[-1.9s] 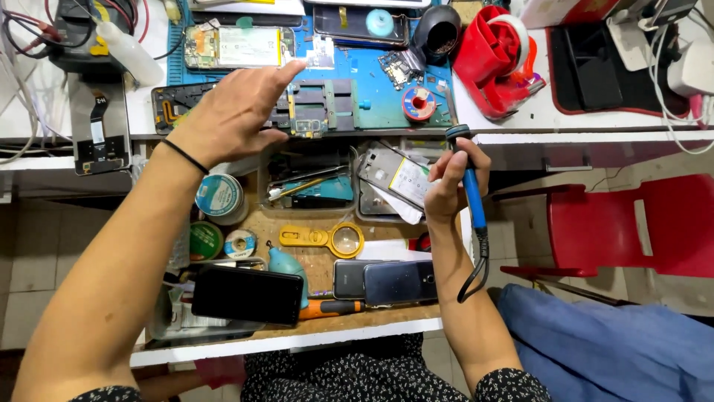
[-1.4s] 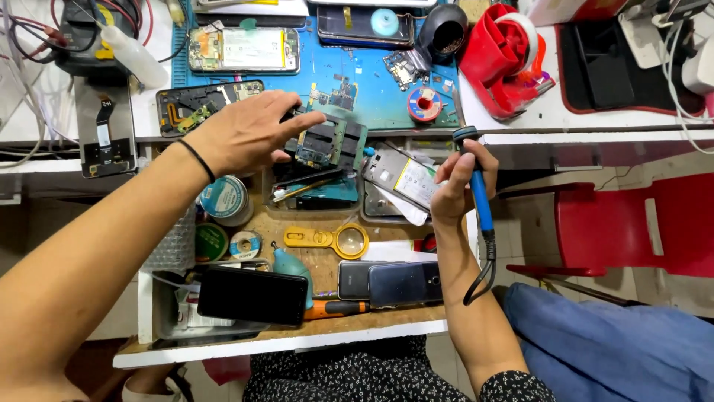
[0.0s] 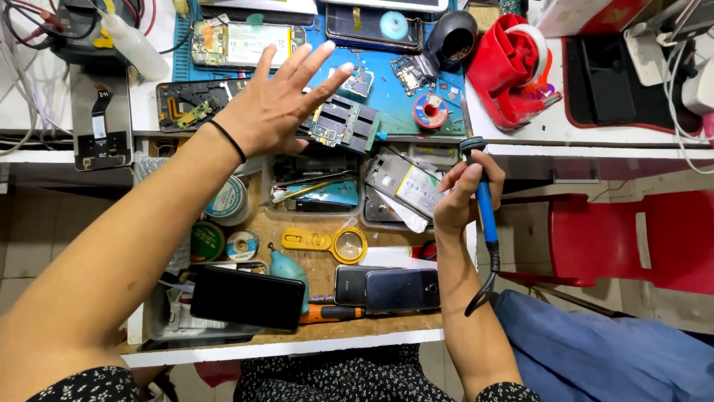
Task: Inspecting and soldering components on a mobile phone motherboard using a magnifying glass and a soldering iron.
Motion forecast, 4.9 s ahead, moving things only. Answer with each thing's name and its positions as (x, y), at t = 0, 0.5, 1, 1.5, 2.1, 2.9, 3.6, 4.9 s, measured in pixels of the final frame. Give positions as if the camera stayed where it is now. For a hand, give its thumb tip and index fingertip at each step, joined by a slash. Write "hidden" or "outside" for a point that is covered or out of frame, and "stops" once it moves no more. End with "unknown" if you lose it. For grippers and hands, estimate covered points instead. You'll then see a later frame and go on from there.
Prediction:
gray PCB holder with clamped motherboard: (332, 121) (326, 114) (327, 113) (324, 113) (332, 138) (330, 120) (331, 120) (325, 108)
left hand: (305, 146)/(346, 65) (365, 160)/(359, 154) (365, 147)/(354, 145) (352, 144)/(345, 146) (299, 163)/(300, 163) (299, 144)/(282, 119) (322, 161)/(287, 114) (289, 140)/(291, 79)

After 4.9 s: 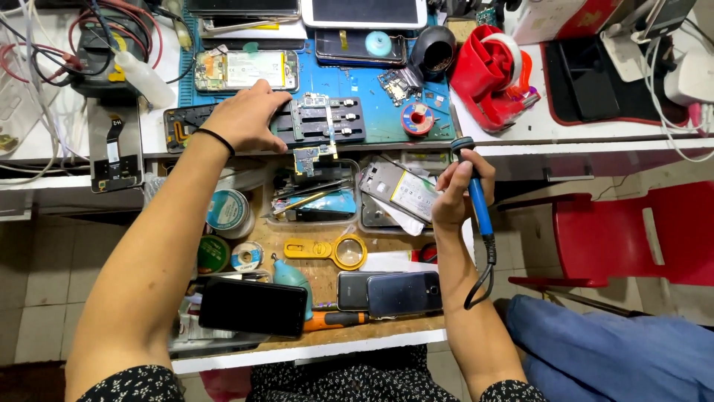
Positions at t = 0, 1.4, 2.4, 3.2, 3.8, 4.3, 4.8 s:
blue soldering iron: (472, 184) (482, 186) (479, 179) (500, 174) (446, 169) (455, 165) (440, 161)
gray PCB holder with clamped motherboard: (318, 122) (323, 120) (336, 121) stops
left hand: (287, 153)/(287, 98) (388, 126)/(389, 91) (419, 110)/(394, 102) (196, 187)/(191, 212) (239, 202)/(251, 205) (292, 156)/(284, 157) (312, 161)/(294, 145)
right hand: (469, 164)/(464, 151) (477, 166)/(472, 155) (476, 161)/(472, 151) (503, 161)/(511, 144) (443, 143)/(447, 143) (446, 142)/(455, 140) (431, 142)/(431, 143)

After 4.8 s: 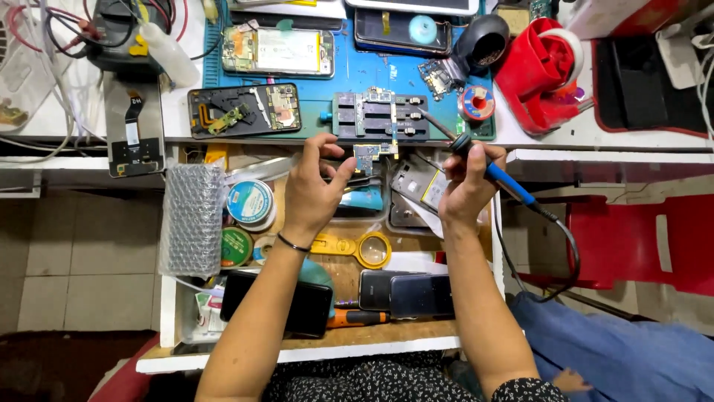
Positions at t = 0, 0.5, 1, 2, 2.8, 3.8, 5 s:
blue soldering iron: (486, 165) (487, 169) (497, 158) (509, 162) (500, 173) (498, 176) (499, 181)
left hand: (353, 159)/(333, 139) (368, 171)/(354, 134) (328, 152)/(320, 184) (343, 165)/(320, 122) (337, 157)/(331, 130) (327, 178)/(348, 139) (369, 179)/(357, 143)
right hand: (480, 145)/(477, 145) (479, 144)/(481, 139) (493, 143)/(493, 137) (504, 145)/(509, 138) (495, 155)/(493, 151) (492, 158)/(489, 156) (492, 164)/(489, 163)

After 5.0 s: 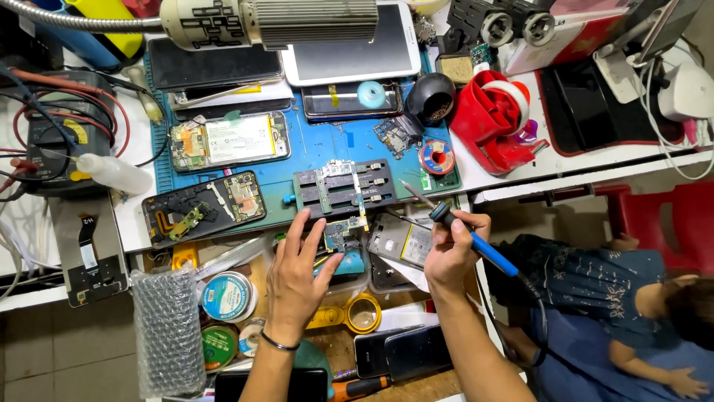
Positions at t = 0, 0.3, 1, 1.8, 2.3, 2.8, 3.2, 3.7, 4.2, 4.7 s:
blue soldering iron: (469, 237) (471, 236) (471, 235) (470, 236) (468, 234) (473, 234) (476, 226) (477, 213) (475, 220) (478, 227)
yellow magnifying glass: (343, 315) (343, 315) (343, 315) (343, 315) (343, 315) (343, 315) (343, 315) (342, 321) (318, 310) (262, 207)
left hand: (340, 255)/(321, 221) (342, 255)/(321, 221) (348, 259)/(333, 226) (349, 256)/(330, 219) (334, 258)/(283, 233) (349, 328)/(343, 310) (330, 318)/(339, 308) (330, 326)/(336, 322) (314, 327)/(323, 293) (283, 238)/(242, 199)
right hand: (458, 222)/(456, 219) (459, 218)/(456, 214) (460, 216)/(457, 210) (459, 217)/(457, 211) (459, 219)/(456, 212) (463, 221)/(459, 216) (472, 211)/(459, 214) (477, 201)/(456, 203) (478, 205)/(459, 205) (473, 214)/(460, 213)

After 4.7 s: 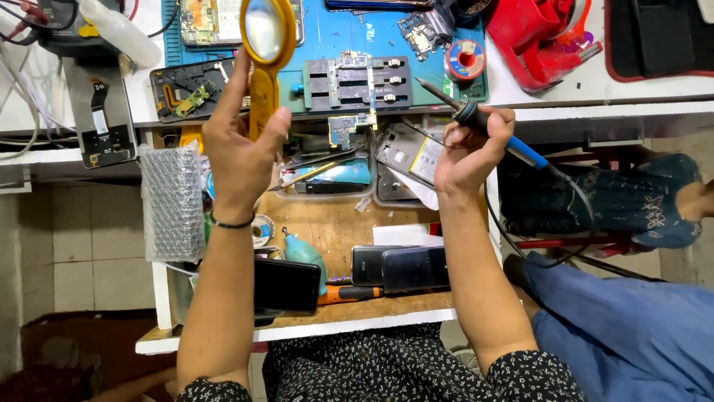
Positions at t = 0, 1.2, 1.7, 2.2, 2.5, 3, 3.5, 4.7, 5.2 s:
blue soldering iron: (498, 134) (487, 125) (482, 120) (479, 121) (476, 124) (567, 63) hidden (457, 83) (427, 70)
yellow magnifying glass: (266, 69) (323, 86) (328, 84) (330, 85) (327, 87) (320, 86) (319, 87) (317, 79) (320, 85)
left hand: (285, 107)/(243, 52) (318, 107)/(312, 74) (320, 102)/(314, 71) (320, 103)/(316, 71) (320, 105)/(315, 72) (314, 106)/(310, 75) stops
right hand: (494, 117)/(481, 118) (483, 105)/(480, 110) (477, 104)/(476, 111) (472, 105)/(472, 110) (468, 107)/(472, 110) (507, 42)/(507, 69) (504, 24)/(507, 52) (435, 63)/(445, 57) (409, 53)/(414, 57)

